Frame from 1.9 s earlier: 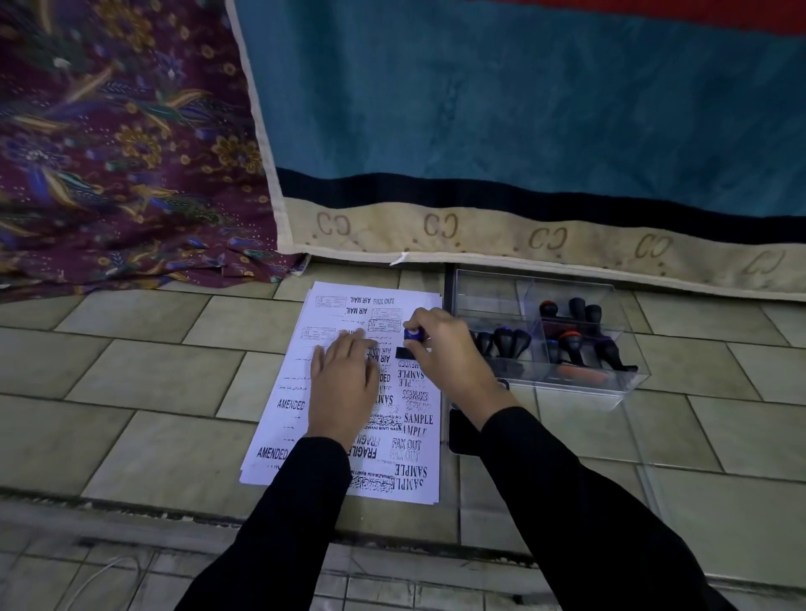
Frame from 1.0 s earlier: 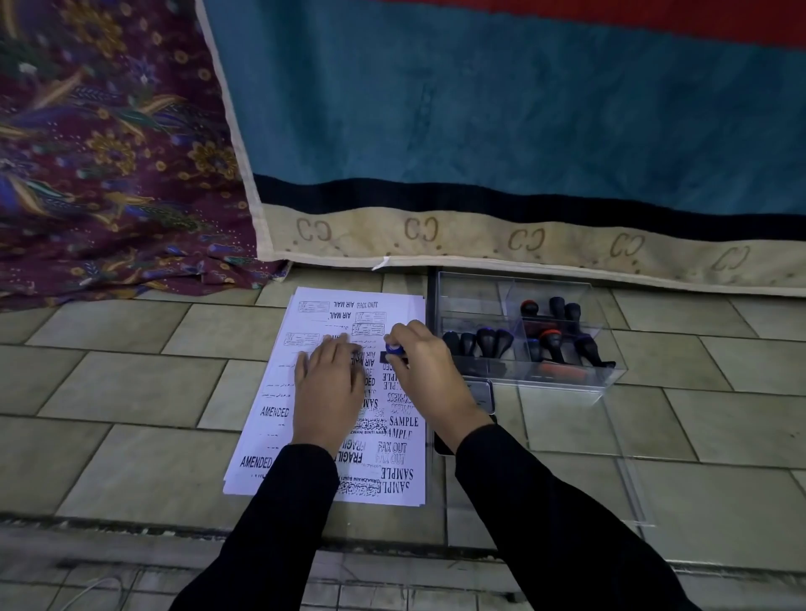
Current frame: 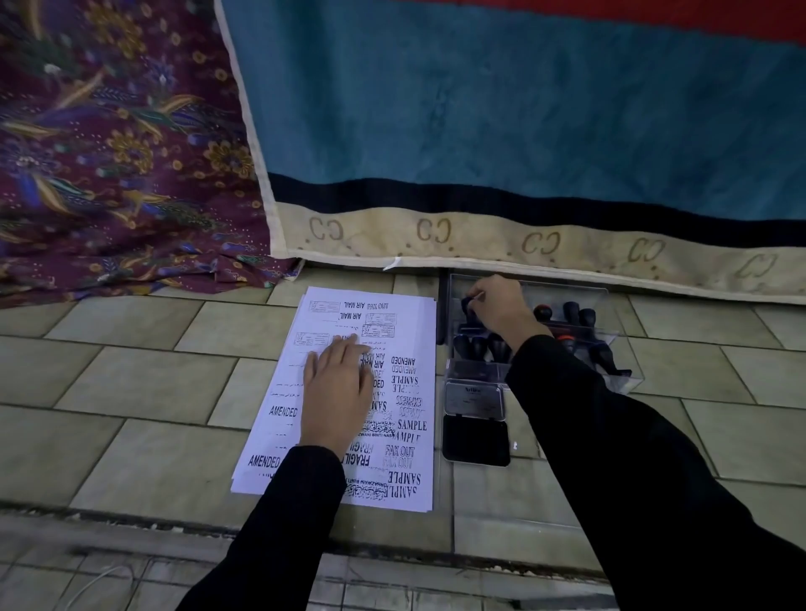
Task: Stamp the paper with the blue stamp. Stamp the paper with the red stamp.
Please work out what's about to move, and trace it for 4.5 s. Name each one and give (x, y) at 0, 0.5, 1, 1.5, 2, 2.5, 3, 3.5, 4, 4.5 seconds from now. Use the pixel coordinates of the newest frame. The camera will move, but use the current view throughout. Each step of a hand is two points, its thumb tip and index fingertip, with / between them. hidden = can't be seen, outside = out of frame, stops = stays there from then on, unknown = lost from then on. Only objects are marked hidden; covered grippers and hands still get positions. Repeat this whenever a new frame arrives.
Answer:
red-topped stamp: (543, 319) (543, 319) (550, 312) (548, 318) (560, 302) (490, 377) (478, 432) (471, 406) (407, 330) (407, 335)
left hand: (363, 363)/(368, 348) (363, 365)/(368, 349) (361, 363)/(369, 347) (358, 362)/(369, 350) (358, 362)/(372, 351) (366, 363)/(379, 352) (465, 471)/(453, 408) (412, 391)/(413, 368) (356, 356)/(361, 337) (356, 355)/(361, 337)
right hand: (475, 298)/(470, 297) (553, 300)/(552, 305) (563, 292)/(560, 288) (539, 306)/(548, 309) (557, 283)/(563, 276) (481, 374)/(480, 352) (467, 438)/(461, 411) (467, 408)/(462, 377) (406, 323)/(405, 305) (406, 327)/(404, 311)

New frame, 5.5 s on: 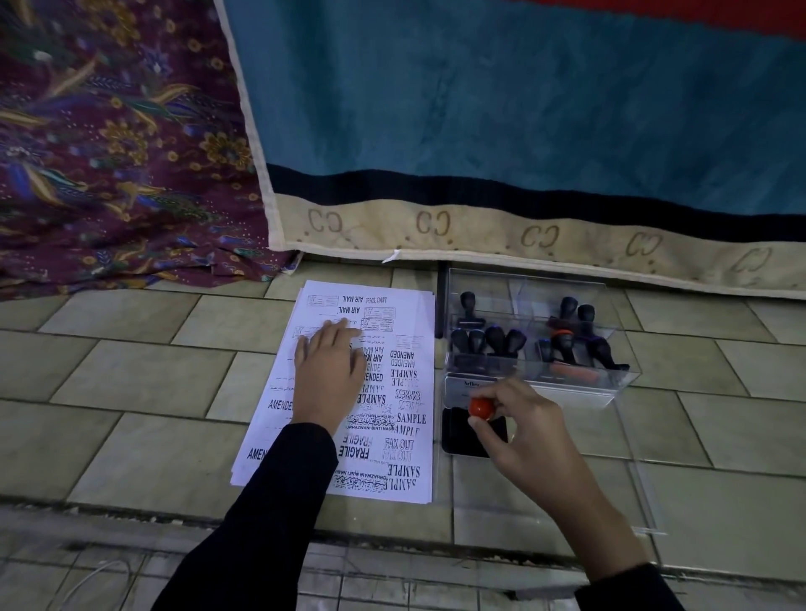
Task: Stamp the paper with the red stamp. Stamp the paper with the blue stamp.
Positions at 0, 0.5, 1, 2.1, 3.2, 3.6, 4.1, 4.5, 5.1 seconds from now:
red-topped stamp: (477, 420) (479, 424) (419, 313) (407, 318) (503, 284) (499, 302) stops
light blue-topped stamp: (567, 312) (567, 312) (567, 312) (567, 312) (567, 312) (567, 312) (570, 311) (565, 308) (497, 375)
left hand: (355, 348)/(359, 332) (355, 348)/(358, 331) (355, 349)/(359, 332) (355, 349)/(360, 332) (356, 348)/(357, 331) (356, 349)/(358, 333) (356, 352)/(357, 336) (361, 348)/(357, 327) (476, 454)/(453, 385)
right hand: (469, 419)/(468, 401) (470, 423)/(469, 403) (417, 308)/(418, 286) (420, 314)/(419, 322) (501, 270)/(505, 259) (499, 291)/(501, 292) (578, 303)/(584, 303) (564, 305)/(573, 303) (490, 372)/(496, 354)

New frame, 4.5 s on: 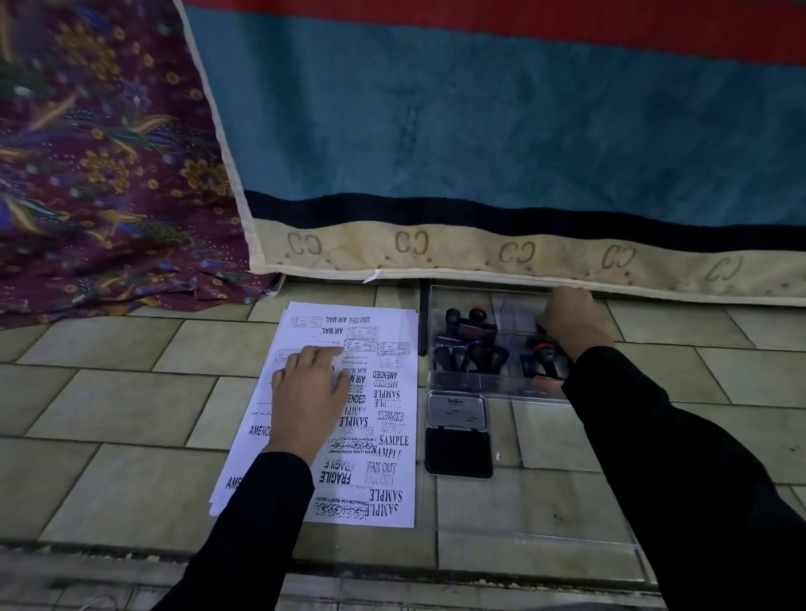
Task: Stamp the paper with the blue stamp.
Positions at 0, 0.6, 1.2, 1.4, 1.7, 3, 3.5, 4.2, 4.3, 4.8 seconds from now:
light blue-topped stamp: (544, 322) (472, 394) (462, 443) (461, 441) (411, 341) (448, 397) (456, 434) (444, 383) (427, 342) (390, 315)
left hand: (343, 369)/(339, 347) (457, 475)/(435, 404) (456, 475)/(435, 416) (457, 475)/(436, 411) (365, 355)/(365, 342) (398, 396)/(404, 375) (420, 420)/(416, 395) (390, 379)/(389, 360) (360, 351)/(357, 334) (341, 350)/(343, 334)
right hand: (545, 318)/(554, 317) (469, 391)/(474, 372) (456, 450)/(451, 427) (455, 448)/(452, 426) (413, 339)/(414, 321) (446, 398)/(447, 377) (450, 435)/(454, 424) (442, 383)/(445, 366) (427, 339)/(428, 319) (392, 307)/(393, 303)

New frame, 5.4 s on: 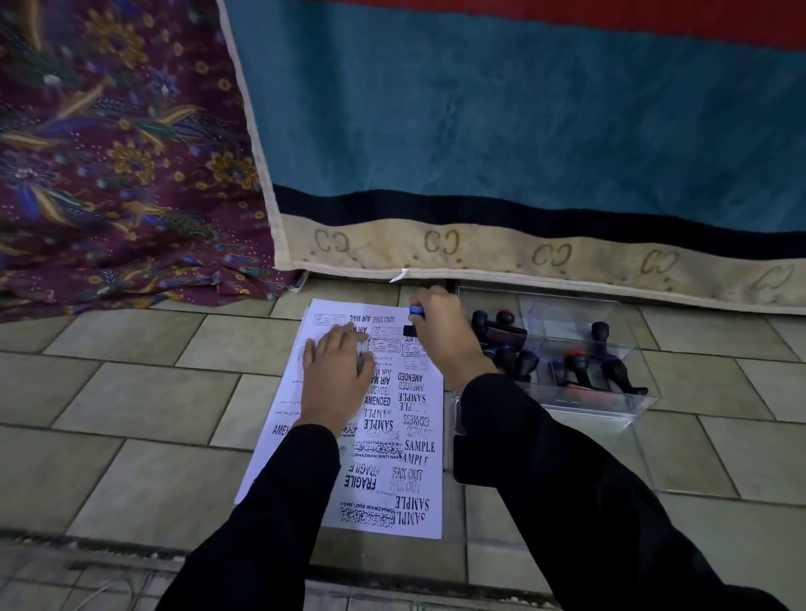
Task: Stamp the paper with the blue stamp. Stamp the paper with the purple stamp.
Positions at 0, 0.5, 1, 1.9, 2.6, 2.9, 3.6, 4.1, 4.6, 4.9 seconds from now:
light blue-topped stamp: (414, 321) (415, 320) (503, 295) (483, 324) stops
purple-topped stamp: (600, 336) (600, 336) (600, 336) (600, 336) (596, 340) (588, 332) (509, 439) (499, 457) (459, 353) (422, 311)
left hand: (364, 351)/(366, 333) (364, 351)/(366, 334) (359, 357)/(364, 340) (361, 367)/(366, 353) (360, 368)/(366, 353) (361, 368)/(367, 352) (482, 476)/(465, 407) (486, 487)/(464, 418) (373, 368)/(364, 346) (356, 369)/(351, 349)
right hand: (422, 311)/(420, 310) (425, 312)/(419, 310) (501, 284)/(502, 274) (519, 289)/(511, 302) (604, 325)/(606, 317) (586, 321)/(599, 308) (493, 438)/(503, 421) (491, 463)/(487, 442) (458, 351)/(458, 331) (426, 305)/(420, 298)

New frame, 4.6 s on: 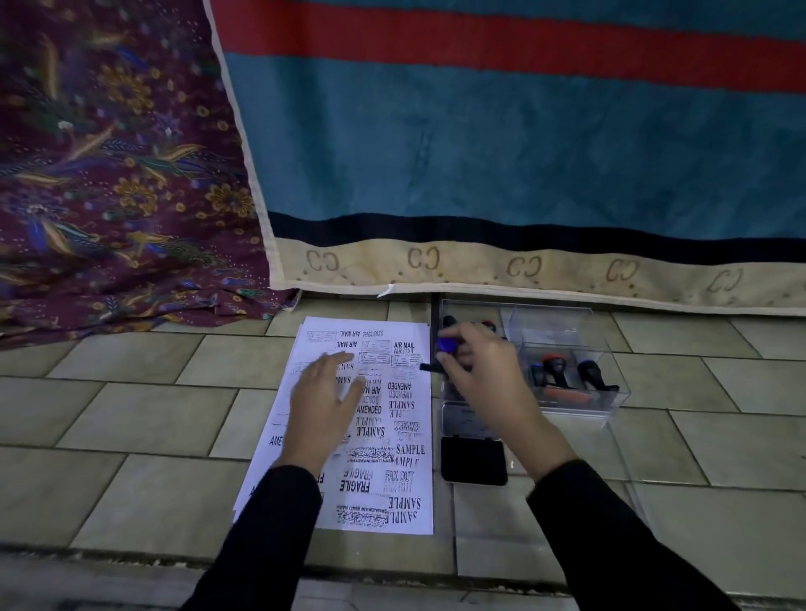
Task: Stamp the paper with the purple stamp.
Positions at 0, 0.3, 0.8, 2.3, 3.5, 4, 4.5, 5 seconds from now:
purple-topped stamp: (441, 357) (407, 322) (397, 327) (469, 446) (395, 320) (392, 323) (396, 325) (508, 285)
left hand: (363, 377)/(354, 357) (348, 380)/(343, 361) (348, 380)/(345, 364) (433, 431)/(421, 403) (365, 378)/(356, 362) stops
right hand: (441, 356)/(440, 338) (412, 317)/(406, 310) (402, 321)/(399, 318) (471, 453)/(464, 431) (399, 314)/(392, 308) (402, 319)/(394, 318) (402, 324)/(395, 318) (508, 276)/(512, 267)

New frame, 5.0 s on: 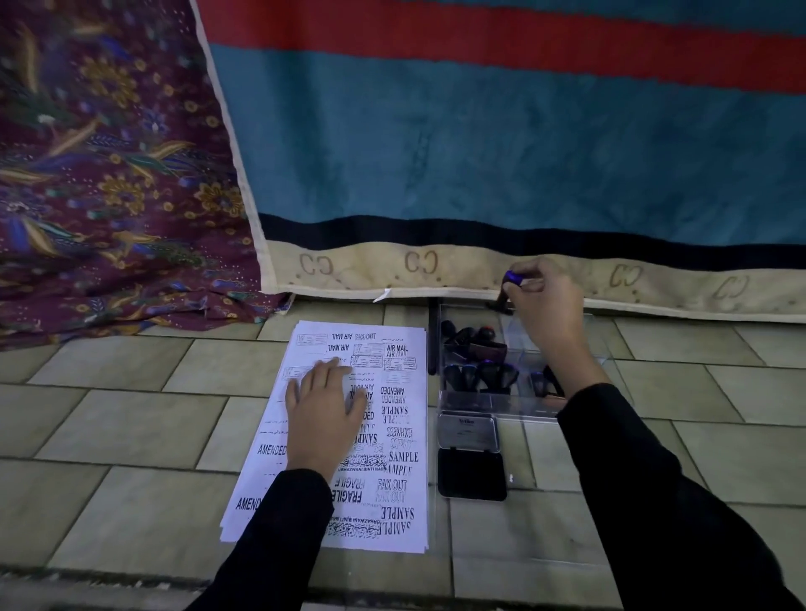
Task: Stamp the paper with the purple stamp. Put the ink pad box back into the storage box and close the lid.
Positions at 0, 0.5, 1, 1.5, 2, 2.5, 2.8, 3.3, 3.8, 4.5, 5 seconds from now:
purple-topped stamp: (509, 291) (497, 323) (501, 334) stops
Artline ink pad box: (471, 459) (471, 459) (471, 459) (471, 459) (472, 458) (472, 474) (471, 478) (471, 478) (474, 482) (554, 324) (546, 342)
left hand: (359, 388)/(351, 369) (358, 387)/(350, 367) (358, 388)/(348, 372) (382, 397)/(372, 376) (475, 495)/(446, 430) (477, 504)/(438, 429) (466, 483)/(447, 447) (466, 491)/(448, 447) (433, 444)/(426, 424) (425, 444)/(427, 431) (425, 444)/(427, 432)
right hand: (508, 282)/(513, 273) (495, 314)/(496, 312) (514, 321)/(503, 318) (515, 425)/(507, 427) (498, 423)/(495, 426) (505, 455)/(492, 442) (509, 506)/(492, 487) (476, 496)/(466, 470) (483, 499)/(468, 458) (556, 335)/(563, 323) (560, 353)/(549, 337)

